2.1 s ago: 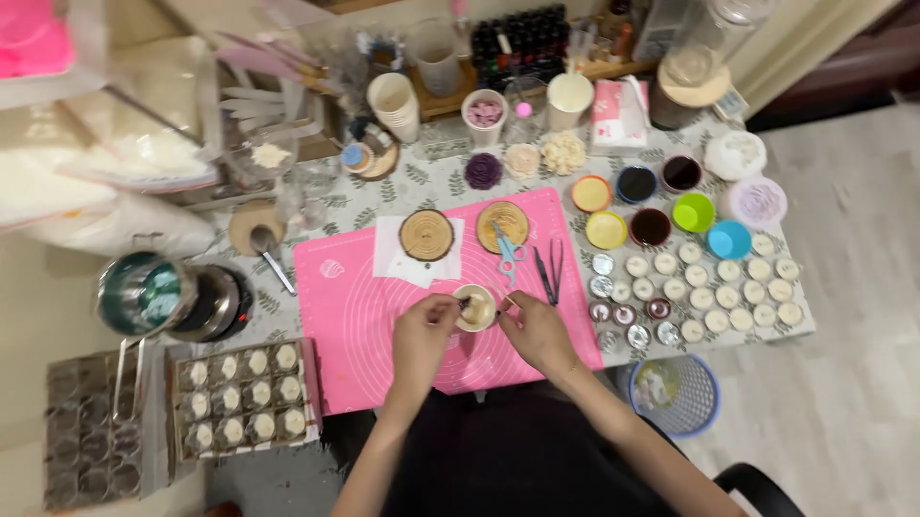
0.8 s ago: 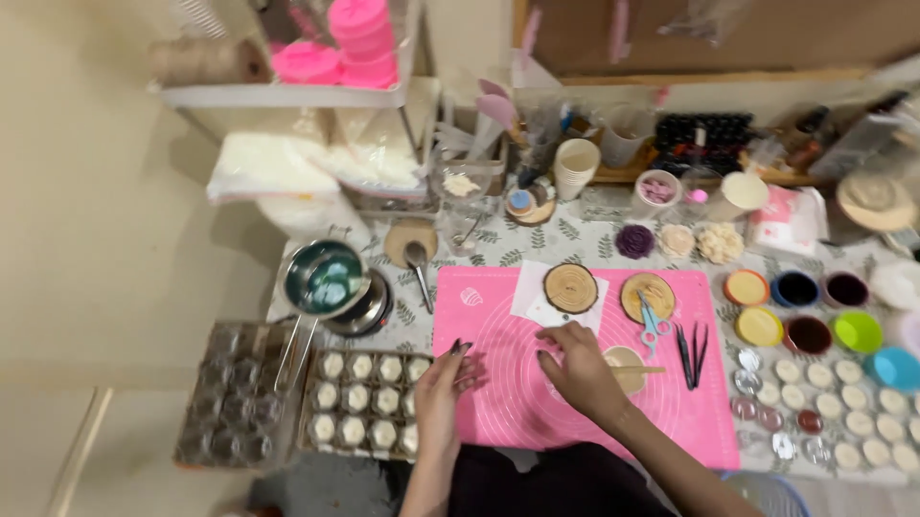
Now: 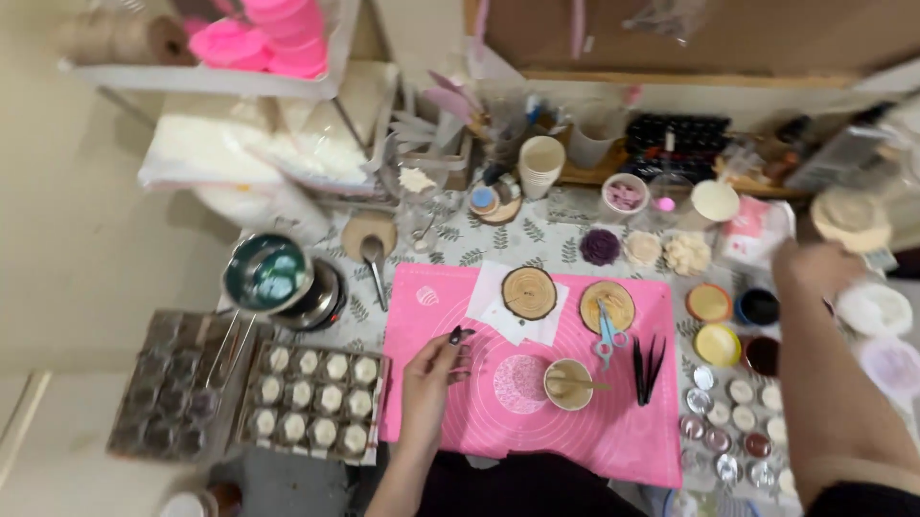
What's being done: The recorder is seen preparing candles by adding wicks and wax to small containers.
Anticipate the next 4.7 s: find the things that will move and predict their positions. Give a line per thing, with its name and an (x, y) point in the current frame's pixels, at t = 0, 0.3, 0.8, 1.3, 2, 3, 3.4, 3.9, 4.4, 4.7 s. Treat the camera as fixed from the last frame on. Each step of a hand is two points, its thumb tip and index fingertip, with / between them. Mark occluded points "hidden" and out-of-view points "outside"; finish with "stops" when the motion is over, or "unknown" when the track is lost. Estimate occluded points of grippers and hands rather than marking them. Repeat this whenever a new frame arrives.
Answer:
white tissue: (778, 227) (808, 225) (879, 197) (650, 388) (700, 448) (688, 426) (566, 352) (561, 340) (567, 342) (567, 347)
pink tissue pack: (756, 234) (756, 234) (786, 251) stops
left hand: (451, 344)/(461, 335) (456, 351)/(468, 346) (480, 356)/(481, 337) (645, 387)/(640, 359) (707, 483)/(721, 435) (683, 430)/(692, 407) (577, 351)/(581, 334) (565, 339)/(570, 331) (573, 342)/(571, 326) (572, 347)/(566, 320)
right hand: (792, 239)/(843, 248) (837, 231)/(841, 232) outside (672, 397)/(646, 378) (706, 441)/(682, 424) (711, 470)/(695, 410) (747, 433)/(764, 394) (734, 422)/(749, 392) (726, 402)/(762, 379) (717, 396)/(745, 380)

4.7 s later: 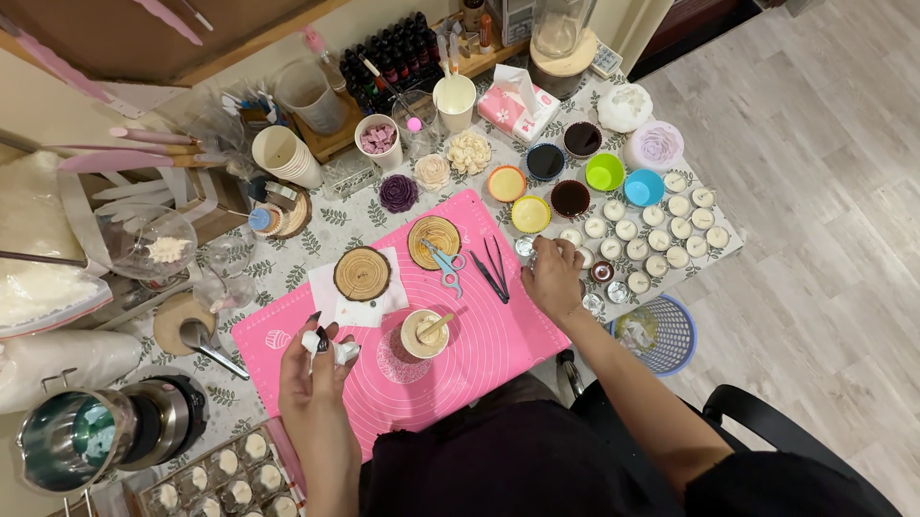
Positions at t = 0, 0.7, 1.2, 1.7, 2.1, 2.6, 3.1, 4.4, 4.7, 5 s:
wooden stir stick: (440, 323) (440, 323) (440, 323) (434, 331) (429, 340) (375, 370) (306, 417) stops
white tissue: (331, 348) (340, 377) (390, 373) (341, 410) (267, 443) (218, 459) (207, 448) (183, 437) (222, 412) (185, 409)
tealight in metal cup: (571, 237) (571, 241) (480, 301) (365, 345) (312, 370) (269, 388) (247, 387) (233, 376) (269, 353) (242, 344)
blue sculpting tool with white tips: hidden hidden hidden hidden hidden hidden hidden (325, 169) (341, 268) (246, 294)
left hand: (323, 350)/(314, 325) (323, 346)/(341, 327) (391, 341)/(396, 323) (332, 371)/(359, 352) (255, 400)/(282, 367) (180, 422)/(235, 415) (162, 423)/(213, 406) (137, 413)/(190, 382) (177, 387)/(222, 353) (134, 380)/(193, 339)
right hand: (527, 273)/(536, 246) (560, 250)/(579, 231) (474, 327)/(478, 277) (412, 352)/(405, 312) (452, 337)/(453, 324) (410, 346)/(418, 348) (286, 203)/(281, 175) (330, 124)/(332, 106) (322, 238)/(310, 213) (254, 316)/(231, 266)

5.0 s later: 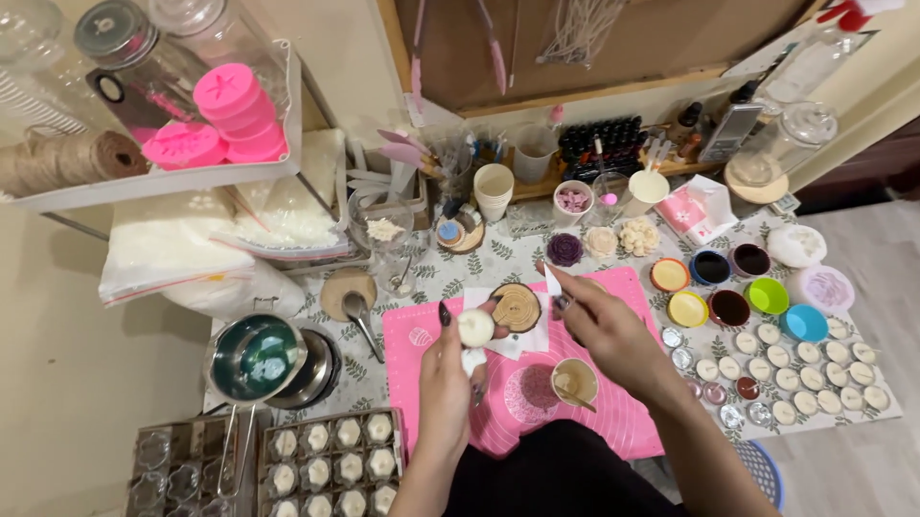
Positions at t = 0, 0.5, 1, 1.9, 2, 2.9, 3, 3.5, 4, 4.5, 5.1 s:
tealight in metal cup: (474, 327) (471, 321) (476, 324) (485, 325) (486, 326) (558, 371) (565, 375) (595, 394) (597, 390) stops
blue sculpting tool with white tips: (555, 287) (498, 328) (539, 395) (536, 394) (537, 395) (546, 344) (561, 353) hidden hidden hidden hidden
left hand: (450, 322)/(490, 307) (453, 321)/(473, 297) (469, 328)/(470, 300) (475, 328)/(485, 308) (475, 328)/(489, 310) (528, 328)/(528, 322) (549, 339)/(550, 338) (588, 373)/(597, 393) (590, 373)/(591, 397) stops
right hand: (561, 307)/(546, 262) (515, 342)/(505, 324) (508, 345)/(486, 334) (509, 346)/(502, 331) (508, 344)/(501, 329) (553, 359)/(559, 356) (571, 371)/(575, 367) (608, 407)/(612, 408) (617, 404)/(621, 405) (611, 400)/(612, 398) (614, 396)/(612, 392)

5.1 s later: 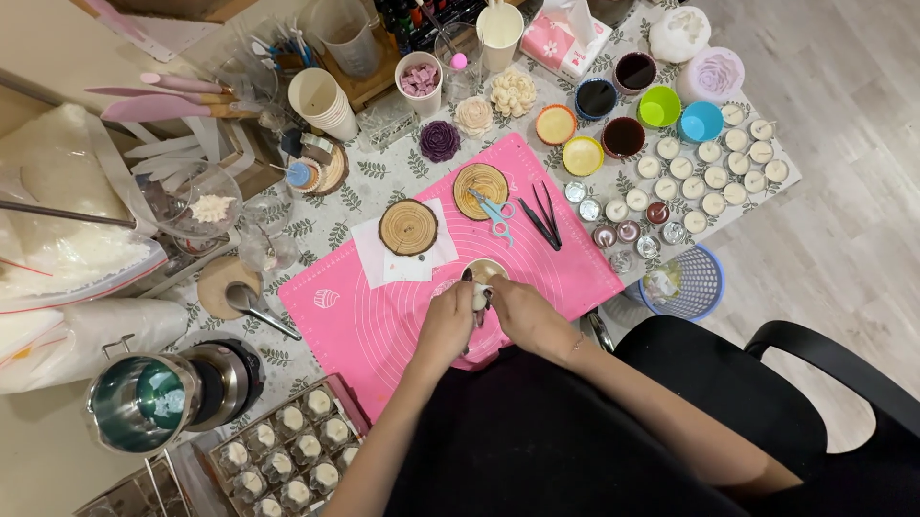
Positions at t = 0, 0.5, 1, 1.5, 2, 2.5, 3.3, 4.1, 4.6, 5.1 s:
paper cup with wax: (486, 277) (486, 277) (486, 277) (486, 277) (486, 277) (486, 277) (486, 277) (463, 305) (475, 277) (475, 277)
wooden stir stick: hidden hidden hidden hidden hidden (499, 302) (499, 302) (499, 302) (516, 279) (497, 273)
white tissue: hidden hidden hidden hidden (464, 320) (459, 329) (351, 364) (403, 352) (437, 323) (460, 317)
tealight in metal cup: (479, 296) (477, 293) (473, 294) (472, 297) (465, 297) (460, 304) (344, 339) (404, 319) (435, 296) (458, 292)
left hand: (466, 283)/(476, 305) (463, 271)/(474, 306) (457, 272)/(470, 313) (457, 273)/(473, 316) (453, 281)/(469, 297) (443, 287)/(471, 303) (319, 335)/(356, 314) (382, 325)/(419, 336) (413, 294)/(451, 286) (441, 285)/(475, 293)
right hand: (494, 296)/(494, 291) (492, 292)/(483, 279) (489, 287)/(471, 274) (491, 294)/(482, 292) (504, 287)/(497, 270) (510, 286)/(507, 280) (329, 44)/(331, 40) (467, 351)/(454, 311) (524, 286)/(514, 276) (512, 290)/(505, 275)

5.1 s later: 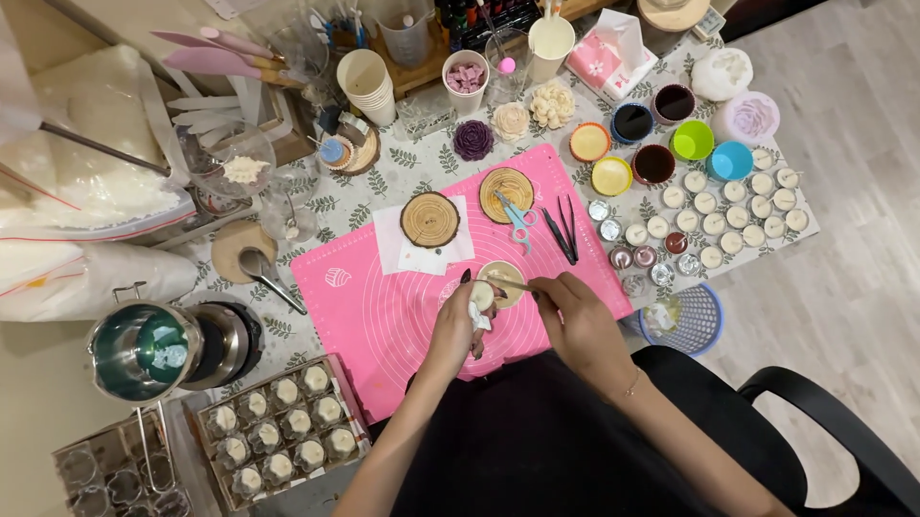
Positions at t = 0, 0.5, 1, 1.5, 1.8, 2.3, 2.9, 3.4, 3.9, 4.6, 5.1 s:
wooden stir stick: (510, 283) (502, 287) (496, 287) (492, 280) (491, 282) (497, 291) (496, 294) (490, 295) (489, 295) (504, 285) (514, 286)
left hand: (466, 285)/(498, 297) (472, 285)/(496, 298) (487, 299)/(482, 282) (473, 298)/(475, 280) (464, 282)/(477, 293) (484, 279)/(490, 310) (479, 276)/(496, 314) (468, 272)/(490, 317) (468, 278)/(492, 309) (481, 279)/(472, 291) (473, 277)/(476, 297)
right hand: (540, 299)/(534, 283) (535, 304)/(532, 289) (530, 288)/(523, 280) (525, 274)/(515, 268) (524, 275)/(515, 273) (534, 280)/(529, 276) (534, 288)/(525, 287) (525, 285)/(515, 286) (523, 287)/(512, 289) (537, 280)/(531, 276) (559, 289)/(545, 272)

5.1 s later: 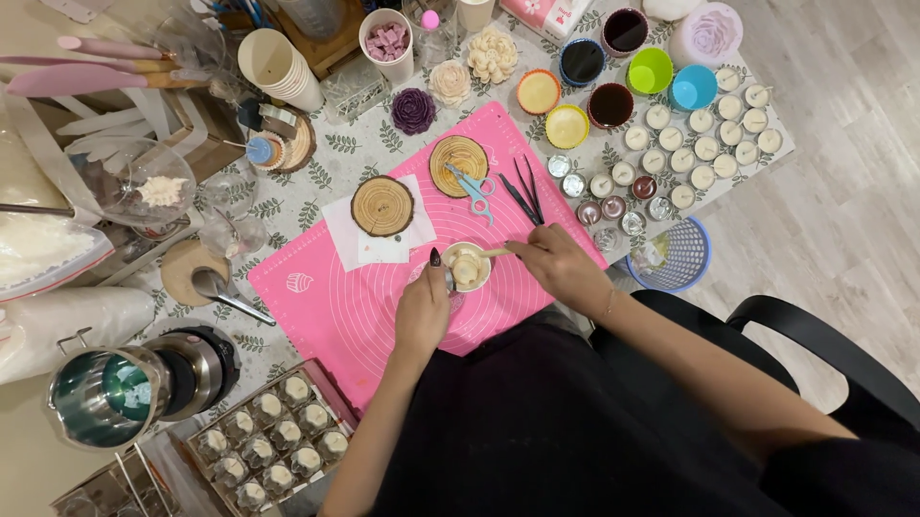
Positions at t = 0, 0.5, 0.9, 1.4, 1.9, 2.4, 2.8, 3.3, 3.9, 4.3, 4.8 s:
wooden stir stick: (493, 253) (478, 276) (471, 271) (477, 277) (499, 255) (521, 225) (536, 219) hidden hidden hidden hidden
white tissue: hidden (444, 308) hidden hidden hidden (496, 304) (521, 286) (516, 262) (509, 250) (505, 254) (491, 278)
tealight in metal cup: (448, 280) (448, 283) (456, 284) (454, 277) (447, 275) (498, 272) (531, 258) (596, 159) (581, 157) stops
tealight in metal cup: (601, 185) (601, 185) (601, 185) (601, 185) (601, 185) (601, 185) (601, 185) (601, 185) (602, 186) (597, 189) (542, 211)
left hand: (434, 261)/(445, 279) (427, 262)/(458, 300) (443, 271)/(453, 280) (444, 262)/(450, 284) (435, 258)/(445, 275) (485, 263)/(515, 272) (519, 244)/(545, 257) (507, 214)/(526, 215) (500, 207)/(522, 208) (498, 214)/(520, 215) (486, 236)/(495, 220)
right hand: (526, 260)/(509, 244) (502, 282)/(489, 267) (492, 280)/(477, 260) (499, 272)/(489, 261) (532, 266)/(512, 249) (561, 279)/(534, 252) (551, 286)/(551, 245) (594, 171)/(619, 157) (603, 194)/(624, 165) (597, 192)/(616, 171) (540, 221)/(552, 194)

